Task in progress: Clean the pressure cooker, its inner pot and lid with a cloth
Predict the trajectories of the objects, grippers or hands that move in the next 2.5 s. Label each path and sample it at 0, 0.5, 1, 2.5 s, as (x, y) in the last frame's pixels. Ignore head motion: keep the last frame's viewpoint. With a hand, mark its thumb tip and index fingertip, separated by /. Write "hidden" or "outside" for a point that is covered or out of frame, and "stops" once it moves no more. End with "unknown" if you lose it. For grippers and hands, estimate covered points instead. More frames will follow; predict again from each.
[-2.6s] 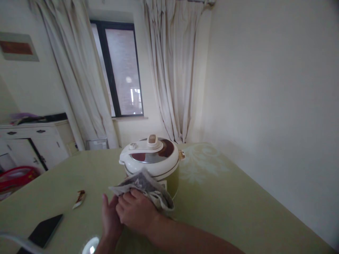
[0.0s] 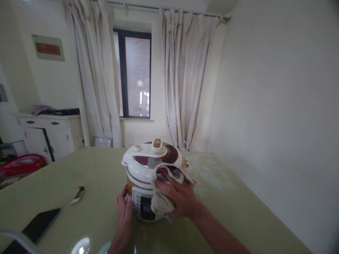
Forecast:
gray patterned cloth: (167, 189) (158, 202) (158, 199) (167, 183)
right hand: (160, 210)/(156, 183) (145, 230)/(140, 202) (145, 211)/(147, 182) (155, 193)/(162, 171)

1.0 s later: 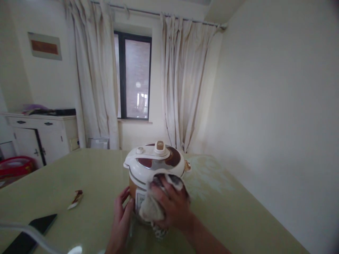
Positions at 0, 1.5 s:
gray patterned cloth: (162, 199) (170, 183)
right hand: (149, 212)/(151, 182) (159, 193)/(166, 171)

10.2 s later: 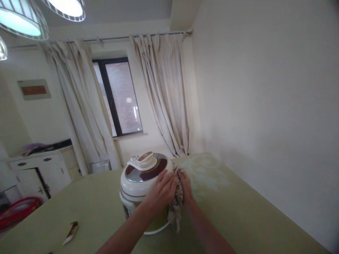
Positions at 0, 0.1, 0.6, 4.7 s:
gray patterned cloth: (176, 189) (179, 180) (180, 212) hidden
white and gold pressure cooker: (147, 191) (149, 191) (149, 191) (156, 191)
left hand: (174, 184)/(177, 179) (173, 188)/(178, 184) (174, 186)/(178, 186) (99, 212)/(115, 201)

